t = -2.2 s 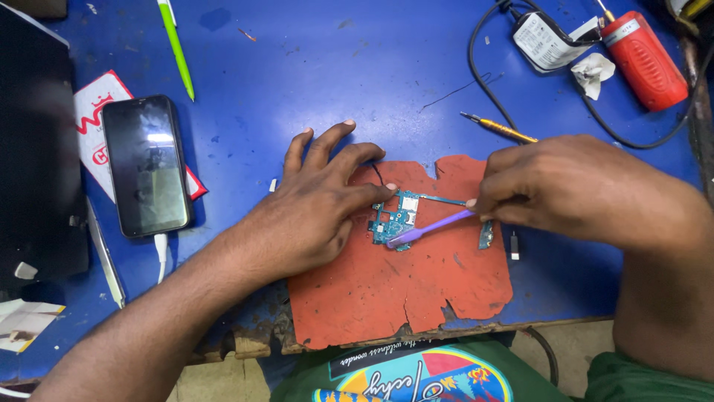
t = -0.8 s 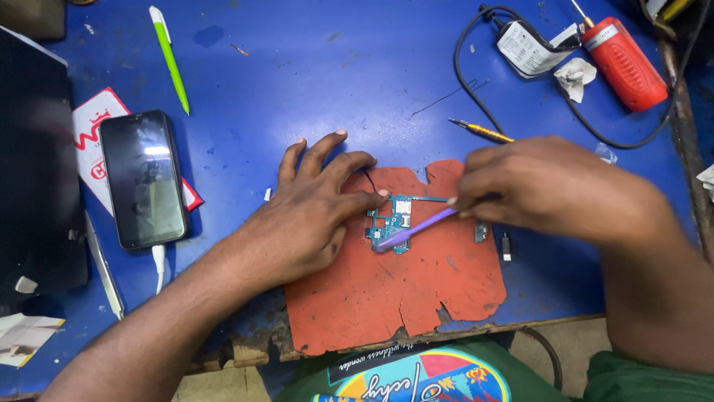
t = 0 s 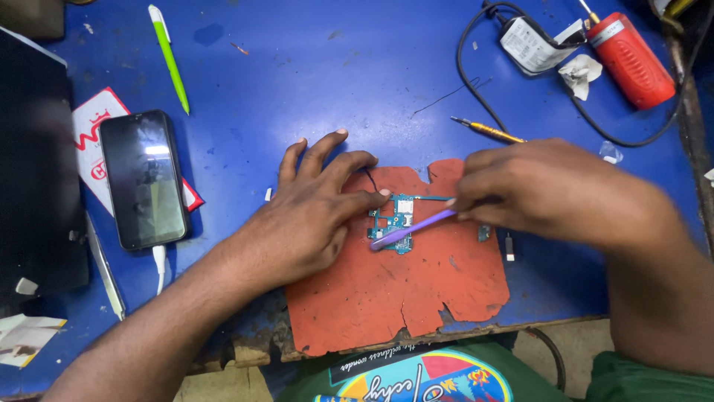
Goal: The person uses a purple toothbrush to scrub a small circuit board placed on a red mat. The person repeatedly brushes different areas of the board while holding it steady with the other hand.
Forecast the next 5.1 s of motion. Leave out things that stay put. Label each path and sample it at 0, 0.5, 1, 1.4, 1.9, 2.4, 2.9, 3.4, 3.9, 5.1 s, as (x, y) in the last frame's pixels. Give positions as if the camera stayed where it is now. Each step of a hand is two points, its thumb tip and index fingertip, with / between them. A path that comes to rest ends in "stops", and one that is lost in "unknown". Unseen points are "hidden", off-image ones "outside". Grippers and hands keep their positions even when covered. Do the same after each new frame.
purple toothbrush: (436, 218) (450, 209) (446, 217) (445, 215) (434, 214) (439, 219) (439, 220) (444, 221) (448, 207) (447, 206)
left hand: (335, 219)/(382, 202) (341, 229)/(382, 203) (366, 263)/(379, 199) (373, 261)/(372, 199) (370, 255)/(363, 189) (371, 259)/(363, 191) (355, 220)/(357, 203) (355, 219)/(362, 206) stops
right hand: (481, 219)/(466, 205) (478, 217)/(465, 201) (485, 221)/(472, 206) (477, 223)/(465, 203) (474, 223)/(450, 209) (472, 227)/(457, 213) (475, 231)/(459, 220) (484, 224)/(468, 214) (486, 216)/(466, 205) (482, 207)/(463, 193)

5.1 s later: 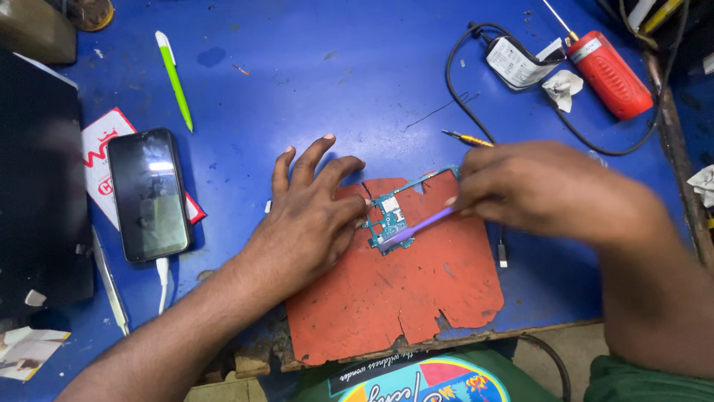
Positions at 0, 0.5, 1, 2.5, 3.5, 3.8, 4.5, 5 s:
purple toothbrush: (441, 214) (443, 205) (440, 210) (438, 220) (442, 208) (452, 164) (437, 191) (438, 196)
small blue-green circuit board: (389, 222) (388, 223) (390, 222) (389, 222) (391, 220) (392, 221) (385, 236) (385, 239)
left hand: (356, 229)/(359, 217) (351, 228)/(359, 218) (352, 228)/(359, 217) (351, 227)/(358, 219) (358, 227)/(356, 216) (387, 261)/(361, 198) (361, 267)/(373, 199) (354, 265)/(382, 208)
right hand: (475, 215)/(456, 202) (475, 211)/(455, 197) (476, 213)/(460, 198) (468, 225)/(448, 212) (486, 204)/(465, 188) (484, 164)/(483, 143) (458, 182)/(453, 161) (447, 193)/(445, 168)

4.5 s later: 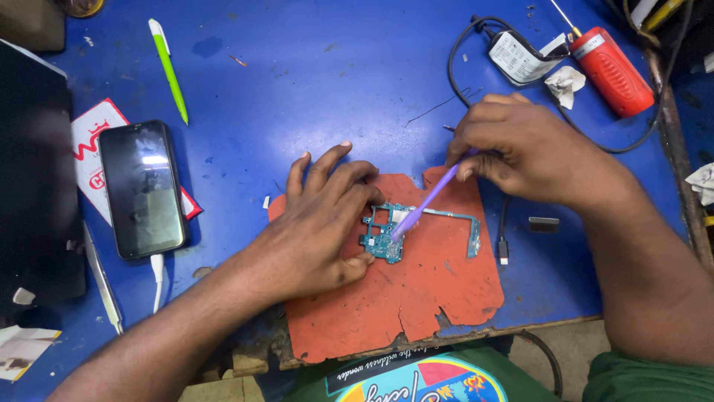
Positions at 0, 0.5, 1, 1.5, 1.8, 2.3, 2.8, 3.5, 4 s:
purple toothbrush: (438, 188) (440, 192) (400, 212) (413, 196) (410, 203) (399, 219) (416, 203) (410, 212) (415, 194)
left hand: (361, 264)/(374, 195) (354, 261)/(383, 204) (351, 264)/(382, 207) (348, 258)/(382, 207) (351, 259)/(381, 209) stops
right hand: (460, 178)/(455, 157) (449, 189)/(448, 164) (405, 209)/(414, 178) (411, 198)/(426, 175) (405, 202)/(422, 180) (408, 205)/(416, 187) (412, 202)/(425, 183) (414, 201)/(425, 186) (420, 194)/(432, 172)

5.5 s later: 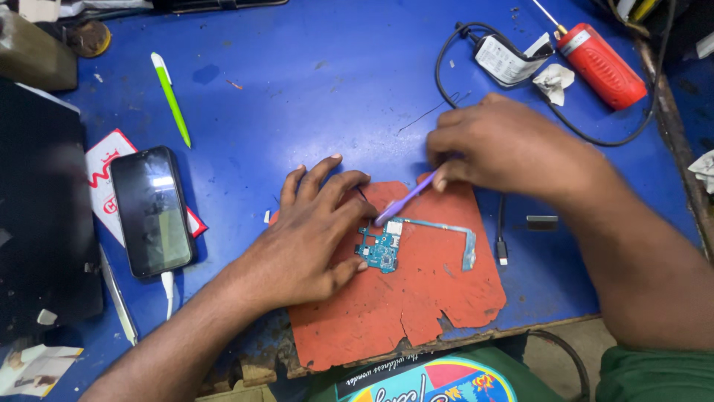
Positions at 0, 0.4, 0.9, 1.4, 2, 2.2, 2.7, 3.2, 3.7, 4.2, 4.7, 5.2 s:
purple toothbrush: (426, 183) (439, 183) (428, 196) (429, 200) (422, 204) (440, 194) (420, 204) (437, 203) (421, 229) (420, 216) stops
small blue-green circuit board: (382, 243) (377, 239) (378, 240) (379, 240) (378, 241) (379, 240) (378, 240) (379, 241) (378, 240) (377, 233) (369, 215) (369, 215)
left hand: (357, 267)/(369, 212) (361, 269)/(354, 212) (361, 271)/(354, 208) (361, 270)/(358, 207) (362, 271)/(359, 204) (362, 271)/(359, 203) (362, 271)/(360, 201) (362, 271)/(360, 201) (361, 272)/(363, 211) (361, 268)/(353, 202) (356, 252)/(343, 198) (355, 251)/(343, 199)
right hand: (438, 187)/(437, 163) (444, 194)/(448, 173) (441, 207)/(437, 186) (430, 215)/(434, 194) (434, 215)/(435, 196) (436, 213)/(440, 193) (434, 216)/(432, 196) (433, 217)/(423, 199) (437, 238)/(434, 217) (439, 230)/(428, 209) (431, 228)/(416, 216) (430, 225)/(408, 214)

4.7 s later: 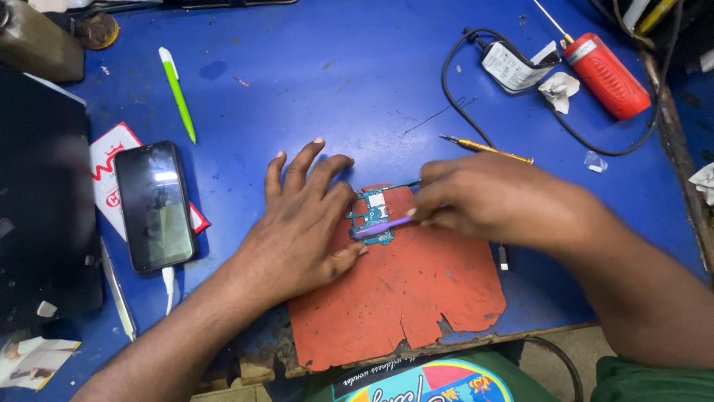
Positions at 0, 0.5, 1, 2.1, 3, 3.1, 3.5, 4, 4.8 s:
purple toothbrush: (415, 217) (419, 219) (421, 215) (408, 228) (408, 213) (397, 220) (414, 218) (424, 213) (405, 217)
left hand: (357, 253)/(346, 199) (357, 252)/(346, 200) (355, 252)/(347, 202) (342, 227)/(345, 202) (333, 226)/(346, 202) stops
right hand: (434, 231)/(418, 219) (432, 229)/(410, 217) (438, 225)/(418, 212) (439, 235)/(418, 222) (426, 227)/(404, 214) (426, 228)/(397, 216) (433, 229)/(410, 216) stops

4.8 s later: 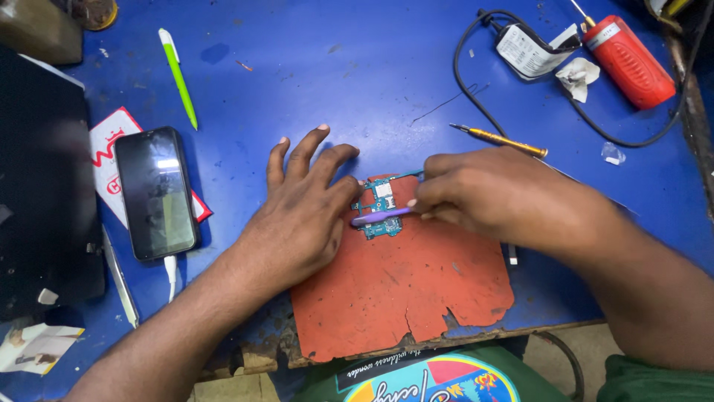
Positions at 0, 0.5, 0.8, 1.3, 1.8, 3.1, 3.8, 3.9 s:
purple toothbrush: (413, 209) (436, 211) (430, 216) (411, 223) (433, 213) (458, 154) (423, 192) (423, 189)
small blue-green circuit board: (378, 208) (378, 208) (378, 208) (378, 208) (379, 206) (381, 207) (387, 232) (387, 232)
left hand: (333, 215)/(353, 191) (331, 217)/(352, 193) (333, 215)/(353, 192) (334, 215)/(354, 192) (333, 217)/(353, 192) (375, 246)/(353, 179) (357, 252)/(384, 202) (356, 248)/(384, 202)
right hand: (438, 218)/(421, 204) (447, 225)/(430, 212) (442, 230)/(426, 217) (448, 228)/(426, 217) (439, 226)/(423, 214) (481, 169)/(470, 142) (437, 190)/(426, 187) (433, 186)/(427, 185)

